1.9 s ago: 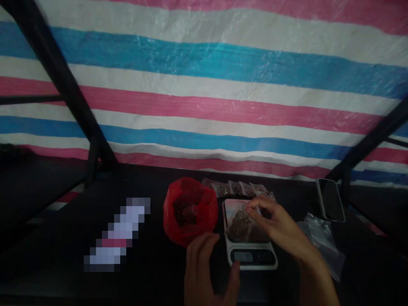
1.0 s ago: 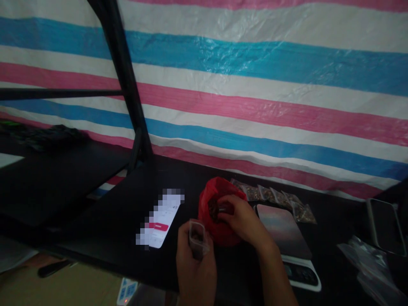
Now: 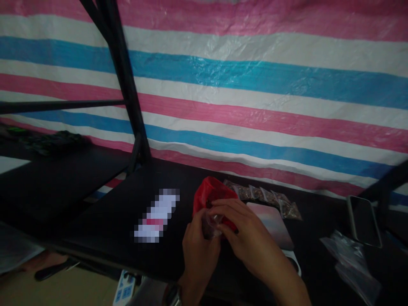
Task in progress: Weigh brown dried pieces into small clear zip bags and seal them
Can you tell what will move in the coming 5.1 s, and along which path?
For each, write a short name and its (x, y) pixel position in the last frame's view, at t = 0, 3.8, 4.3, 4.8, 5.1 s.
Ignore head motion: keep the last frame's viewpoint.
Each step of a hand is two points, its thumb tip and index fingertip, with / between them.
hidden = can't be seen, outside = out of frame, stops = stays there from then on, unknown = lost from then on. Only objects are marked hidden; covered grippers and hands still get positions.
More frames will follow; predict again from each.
small clear zip bag: (210, 227) (231, 209) (224, 209) (262, 220) (268, 223)
left hand: (213, 226)/(209, 212) (229, 213)/(227, 208) (224, 210)/(217, 207) (247, 221)/(242, 206) (247, 224)/(245, 216)
right hand: (221, 222)/(205, 217) (231, 191)/(229, 185) (224, 191)/(224, 188) (273, 207)/(269, 207) (281, 210)/(278, 208)

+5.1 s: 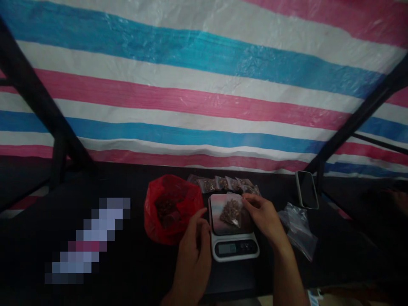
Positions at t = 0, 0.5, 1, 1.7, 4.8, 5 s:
small clear zip bag: (231, 212) (232, 213) (232, 212) (228, 200) (231, 214) (229, 204)
left hand: (204, 222)/(206, 212) (193, 223)/(197, 216) (198, 221)/(203, 215) (199, 216)/(198, 204) unknown
right hand: (241, 198)/(240, 196) (245, 197)/(242, 194) (244, 198)/(241, 194) (237, 189)/(239, 181) (242, 198)/(242, 194) (240, 193)/(242, 187)

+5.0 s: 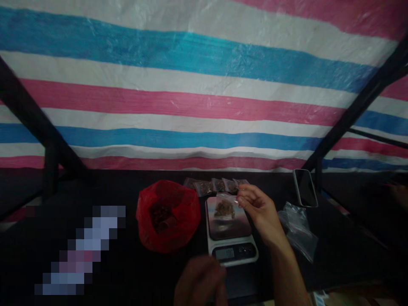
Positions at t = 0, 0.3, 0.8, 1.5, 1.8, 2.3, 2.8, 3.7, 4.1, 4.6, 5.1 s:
small clear zip bag: (225, 207) (205, 209) (201, 205) (195, 209) (196, 212) (192, 213) (192, 212) (194, 216) (192, 217) (190, 219) (194, 220)
right hand: (236, 196)/(238, 189) (214, 195)/(218, 186) (205, 193)/(210, 185) (193, 197)/(201, 181) (195, 198)/(203, 183) (190, 201)/(200, 182) (189, 200)/(199, 182) (190, 203)/(200, 184) (187, 203)/(199, 186) (185, 206)/(198, 185) (189, 205)/(200, 186)

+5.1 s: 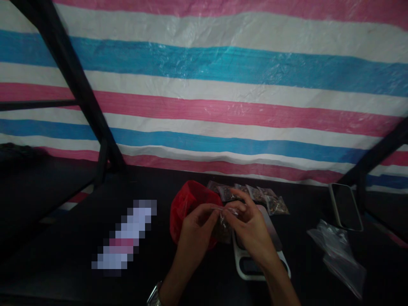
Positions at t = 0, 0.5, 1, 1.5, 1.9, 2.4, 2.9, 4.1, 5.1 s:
small clear zip bag: (223, 224) (232, 224) (274, 201) stops
small clear zip bag: hidden hidden hidden hidden (321, 228) (240, 219) (216, 223) (172, 222) (177, 230)
red plastic bag of dried pieces: (194, 212) (194, 212) (194, 212) (194, 212) (194, 212) (194, 212) (194, 212) (193, 212) (205, 223)
left hand: (220, 209)/(221, 209) (226, 211)/(226, 215) (210, 211)/(216, 212) (212, 212)/(216, 214) (236, 232)/(236, 218) (243, 233)/(237, 206) (221, 224)/(217, 207) (178, 205)/(175, 204) (189, 218)/(187, 214)
right hand: (222, 209)/(229, 191) (228, 209)/(232, 191) (277, 188)/(281, 187) unknown

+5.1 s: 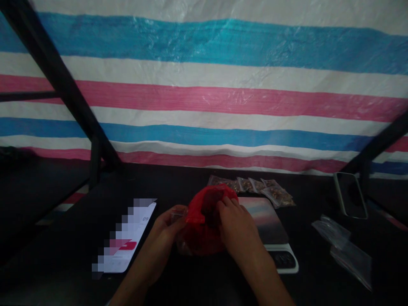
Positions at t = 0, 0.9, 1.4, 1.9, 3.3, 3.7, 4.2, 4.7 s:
small clear zip bag: (180, 228) (173, 224) (188, 232) (201, 237) (176, 227) (187, 225) (181, 224) (181, 225)
right hand: (226, 220)/(216, 210) (234, 222)/(222, 209) (224, 227)/(213, 218) (218, 231)/(210, 223) (222, 222)/(216, 211) (218, 219)/(212, 210) (213, 221)/(209, 211) (211, 224)/(202, 215)

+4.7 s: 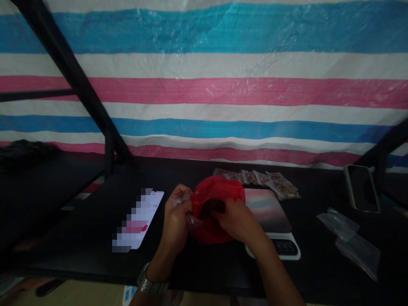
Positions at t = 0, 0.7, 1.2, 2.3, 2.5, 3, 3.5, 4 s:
small clear zip bag: (186, 210) (170, 197) (201, 205) (207, 212) (201, 207) (170, 193) (188, 219) (192, 217)
small clear scoop cup: hidden (218, 199) (209, 202) (209, 206) (202, 202) (217, 203) (217, 229) (217, 207)
red plastic bag of dried pieces: (217, 209) (207, 207) (207, 207) (207, 207) (207, 207) (207, 207) (216, 208) (217, 208)
left hand: (194, 205)/(188, 200) (186, 191)/(176, 180) (199, 203)/(204, 191) (211, 209)/(212, 195) (211, 207)/(210, 190) (180, 188)/(181, 179) (200, 207)/(206, 212) (202, 202)/(204, 209)
right hand: (214, 212)/(206, 204) (215, 205)/(207, 195) (213, 209)/(199, 195) (220, 206)/(194, 205) (217, 202)/(190, 195) (217, 204)/(212, 192) (218, 238)/(202, 232) (227, 211)/(212, 204)

